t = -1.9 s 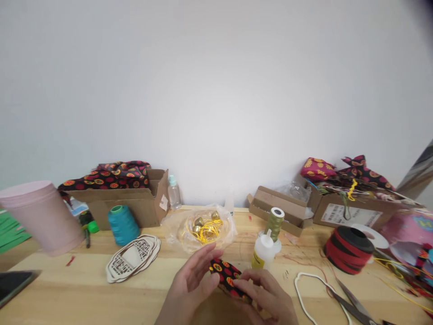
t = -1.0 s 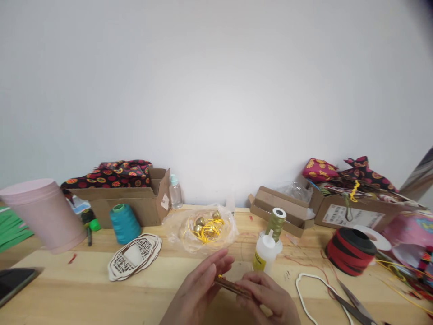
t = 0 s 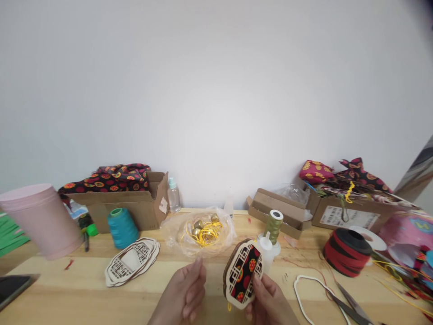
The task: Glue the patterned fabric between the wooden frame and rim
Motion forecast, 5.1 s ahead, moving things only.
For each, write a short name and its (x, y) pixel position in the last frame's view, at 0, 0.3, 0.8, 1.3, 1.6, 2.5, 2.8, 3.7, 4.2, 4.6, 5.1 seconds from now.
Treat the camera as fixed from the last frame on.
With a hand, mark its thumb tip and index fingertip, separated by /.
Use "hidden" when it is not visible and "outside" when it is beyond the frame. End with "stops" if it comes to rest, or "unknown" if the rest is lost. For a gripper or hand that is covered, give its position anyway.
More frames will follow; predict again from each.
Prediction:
wooden frame covered with patterned fabric: (244, 274) (227, 290) (217, 292) (224, 304) (229, 311) (230, 316) stops
thin wooden rim: (321, 302) (321, 302) (321, 302) (312, 295) (307, 304) (328, 313) (303, 319) (228, 276) (229, 281) (232, 279) (214, 271)
glue bottle with yellow label: (265, 253) (265, 253) (265, 253) (265, 253) (265, 253) (375, 245) (353, 244) (266, 261) stops
left hand: (202, 255)/(204, 277) (207, 262)/(214, 269) (215, 287)/(218, 254) unknown
right hand: (249, 273)/(242, 275) (237, 284)/(227, 287) (216, 317)/(218, 303) (310, 305)/(308, 298) (292, 299)/(289, 278) (371, 241)/(353, 235) (352, 242)/(336, 230) (263, 279)/(260, 245) (339, 238)/(331, 237) (250, 289)/(251, 320) unknown

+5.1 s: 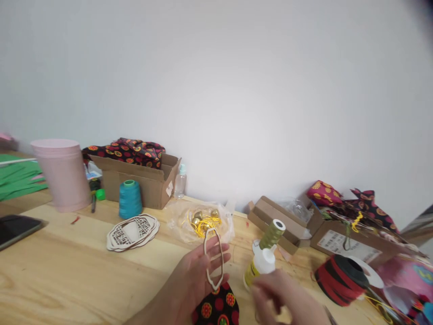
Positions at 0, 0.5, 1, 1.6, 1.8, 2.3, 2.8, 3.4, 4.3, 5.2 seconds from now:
thin wooden rim: (214, 259) (207, 264) (205, 258) (214, 270) (216, 257) (217, 242) (219, 251) (232, 262) (238, 278) (237, 280)
glue bottle with yellow label: (260, 268) (271, 266) (287, 263) (280, 238) (311, 209) (273, 203) (269, 204) (285, 206) stops
left hand: (210, 252)/(219, 240) (188, 255)/(216, 232) (188, 231)/(219, 229) (197, 264)/(221, 234) (199, 239)/(226, 224) (201, 233)/(221, 217) (201, 236)/(224, 223) (214, 239)/(236, 235) (221, 263)/(243, 240) (219, 261)/(243, 245)

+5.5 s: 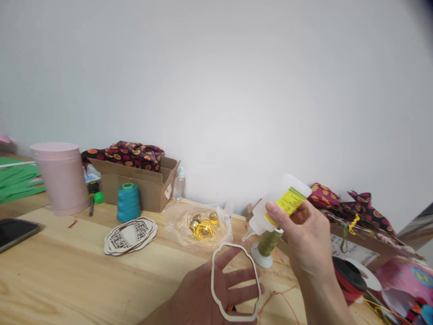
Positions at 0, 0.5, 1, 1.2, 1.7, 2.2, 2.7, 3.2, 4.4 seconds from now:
glue bottle with yellow label: (279, 207) (273, 207) (270, 208) (271, 208) (268, 210) stops
right hand: (266, 203)/(272, 198) (259, 204)/(266, 199) (256, 205)/(263, 200) (256, 203)/(263, 199) (254, 205)/(261, 202) (254, 205)/(261, 203) (253, 206)/(260, 202) (252, 208)/(260, 203) (250, 209)/(258, 204)

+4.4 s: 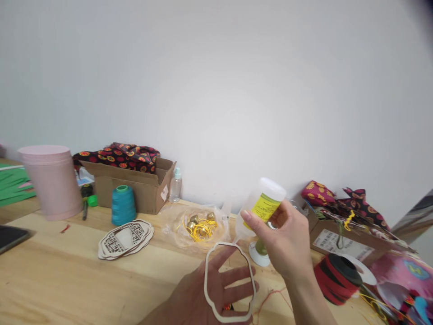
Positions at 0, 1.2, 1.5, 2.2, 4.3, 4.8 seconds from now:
thin wooden rim: (230, 283) (229, 283) (231, 285) (226, 282) (221, 277) (216, 278)
glue bottle with yellow label: (260, 209) (258, 211) (254, 211) (254, 214) (246, 221) (235, 229)
left hand: (211, 257)/(238, 246) (212, 260)/(239, 247) (213, 262)/(240, 248) (208, 255)/(239, 249) (208, 244)/(242, 249) (207, 244)/(240, 251)
right hand: (244, 209)/(252, 204) (240, 211)/(248, 206) (234, 214)/(245, 206) (235, 215)/(246, 207) (225, 225)/(237, 219) (214, 237)/(229, 228)

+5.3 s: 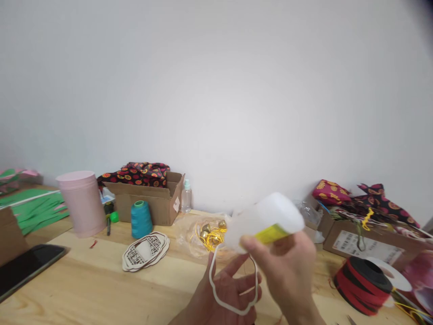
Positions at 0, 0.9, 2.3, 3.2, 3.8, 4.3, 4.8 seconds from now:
thin wooden rim: (233, 279) (240, 280) (250, 294) (248, 290) (232, 262) (224, 250) (236, 265)
glue bottle with yellow label: (264, 225) (327, 263) (327, 273) (326, 273) (316, 248) (281, 245) (299, 250)
left hand: (218, 249)/(251, 253) (227, 261)/(248, 250) (241, 271)/(263, 262) (240, 272)/(258, 261) (216, 245)/(242, 240) (213, 238)/(236, 237) (223, 247)/(246, 246)
right hand: (240, 233)/(252, 221) (291, 255)/(316, 248) (293, 263)/(321, 260) (289, 262)/(318, 263) (314, 243)/(315, 235) (288, 236)/(281, 232) (290, 243)/(295, 233)

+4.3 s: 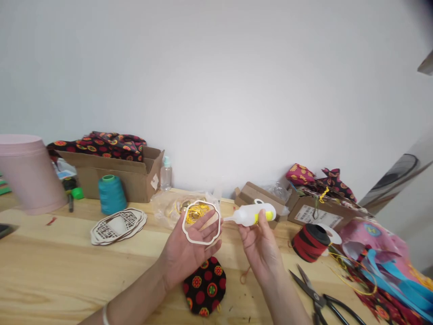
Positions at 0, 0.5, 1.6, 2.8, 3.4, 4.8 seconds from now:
thin wooden rim: (202, 222) (212, 233) (216, 244) (216, 241) stops
glue bottle with yellow label: (254, 215) (268, 218) (271, 223) (273, 220) (275, 220) (281, 222)
left hand: (191, 211)/(214, 210) (200, 219)/(222, 217) (206, 225)/(226, 222) (206, 223)/(229, 228) stops
right hand: (260, 207)/(255, 205) (262, 212)/(266, 205) (248, 225)/(267, 206) (254, 221)/(264, 214) (255, 222)/(270, 212) (262, 220)/(278, 209)

